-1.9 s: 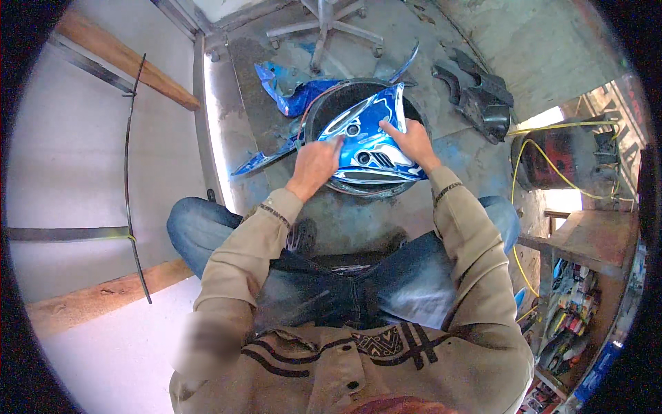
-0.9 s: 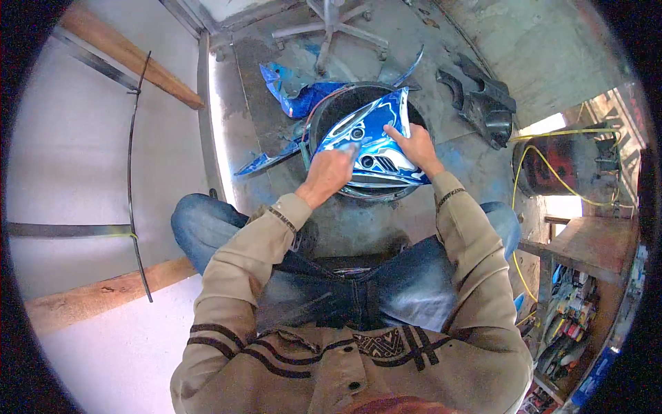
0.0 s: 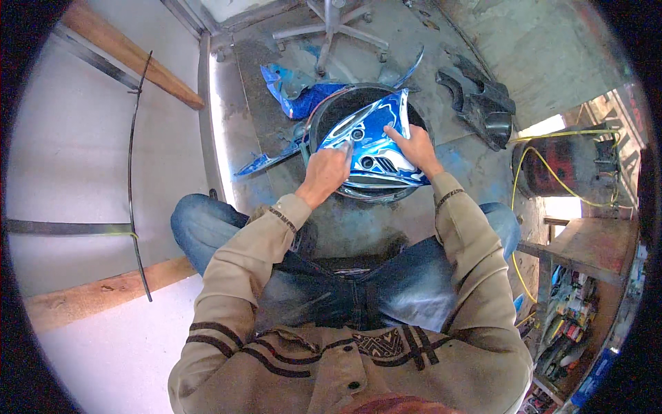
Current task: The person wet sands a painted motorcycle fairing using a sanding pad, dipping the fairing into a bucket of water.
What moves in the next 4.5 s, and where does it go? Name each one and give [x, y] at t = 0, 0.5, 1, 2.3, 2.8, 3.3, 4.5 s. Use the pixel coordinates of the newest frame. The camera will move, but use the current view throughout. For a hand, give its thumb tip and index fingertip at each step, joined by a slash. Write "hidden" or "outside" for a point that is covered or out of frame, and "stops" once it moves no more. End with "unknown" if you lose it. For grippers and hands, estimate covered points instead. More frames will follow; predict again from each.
round sanding pad: [345, 149] [343, 140] [342, 138] [349, 164] [331, 153] [326, 147] [334, 152]
left hand: [349, 146]/[345, 142] [346, 141]/[338, 145] [345, 139]/[340, 138] [348, 164]/[350, 151] [336, 159]/[336, 146] [332, 157]/[330, 146] [333, 157]/[330, 144]

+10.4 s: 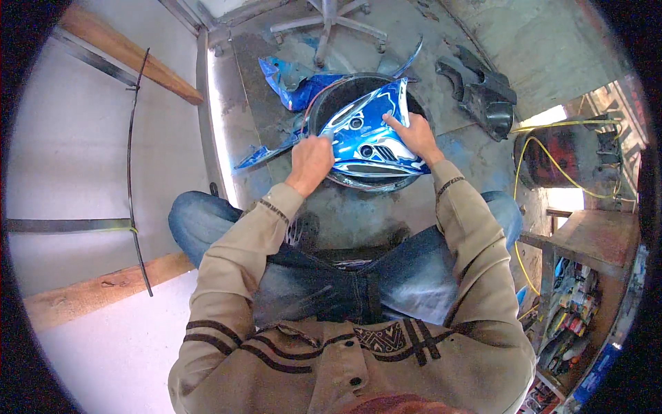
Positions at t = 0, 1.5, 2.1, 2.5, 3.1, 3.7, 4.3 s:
round sanding pad: [328, 137] [338, 145] [333, 139] [328, 138] [329, 138] [314, 115] [316, 117]
left hand: [333, 141]/[325, 138] [339, 145]/[333, 146] [339, 143]/[330, 145] [334, 143]/[329, 140] [337, 139]/[331, 141] [318, 114]/[314, 120] [320, 115]/[317, 114]

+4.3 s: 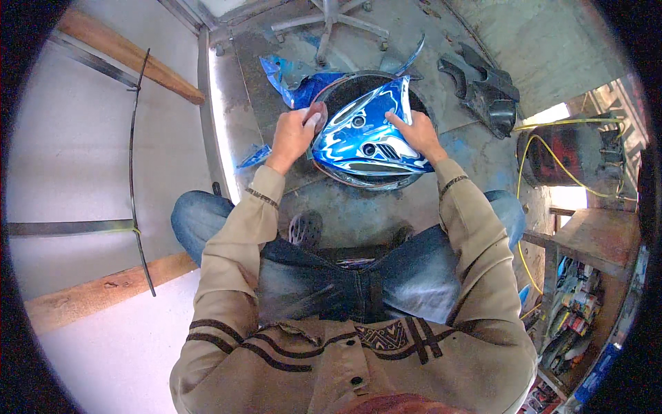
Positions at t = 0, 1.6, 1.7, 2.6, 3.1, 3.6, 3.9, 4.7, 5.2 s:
round sanding pad: [317, 115] [373, 139] [359, 127] [332, 147] [329, 138] [310, 133] [327, 135] hidden hidden
left hand: [320, 113]/[317, 112] [360, 141]/[375, 128] [360, 135]/[373, 124] [330, 152]/[341, 137] [331, 144]/[339, 131] [307, 124]/[309, 118] [324, 132]/[325, 126] [363, 129]/[357, 129] [356, 127]/[348, 126]
right hand: [388, 113]/[397, 119] [387, 112]/[399, 119] [387, 112]/[399, 120] [387, 112]/[397, 119] [388, 112]/[398, 120] [391, 108]/[401, 113] [386, 121]/[401, 114] [386, 146]/[393, 133] [381, 145]/[389, 133]

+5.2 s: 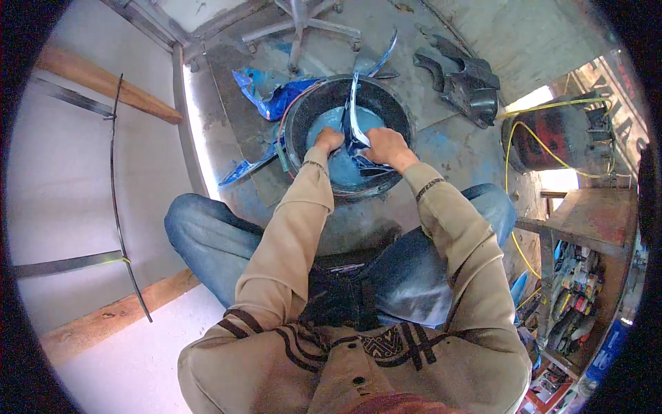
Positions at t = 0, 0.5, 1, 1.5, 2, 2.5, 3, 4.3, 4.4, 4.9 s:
blue and white triangular motorcycle fairing: [356, 128] [359, 134] [356, 133] [356, 119] [345, 117] [341, 126] [348, 136] stops
round sanding pad: hidden hidden [319, 139] [308, 144] [297, 150] [301, 143] hidden [321, 153] [325, 156] [337, 169]
left hand: [335, 133]/[328, 132] [321, 163]/[315, 157] [324, 145]/[318, 141] [325, 122]/[324, 113] [315, 122]/[311, 133] [318, 140]/[309, 141] [325, 162]/[313, 166] [317, 151]/[323, 141] [318, 155]/[324, 146] [338, 177]/[342, 168]
right hand: [360, 150]/[368, 137] [365, 152]/[375, 137] [366, 149]/[370, 131] [393, 132]/[389, 113] [388, 100]/[400, 81] [363, 138]/[383, 110] [376, 152]/[386, 118] [357, 144]/[384, 100] stops

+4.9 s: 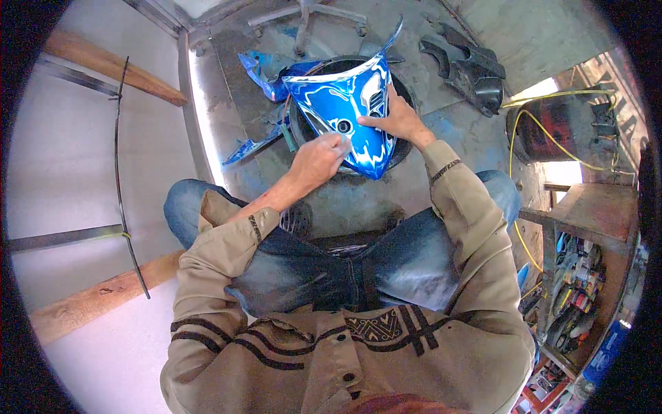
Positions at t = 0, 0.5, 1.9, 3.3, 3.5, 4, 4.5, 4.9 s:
round sanding pad: [342, 144] [329, 136] [336, 144] [336, 145] [329, 127] [342, 145] [336, 141] [342, 150]
right hand: [360, 122]/[388, 80] [359, 124]/[390, 80] [360, 121]/[390, 82] [359, 119]/[374, 65] [360, 121]/[359, 68] [361, 122]/[352, 67] stops

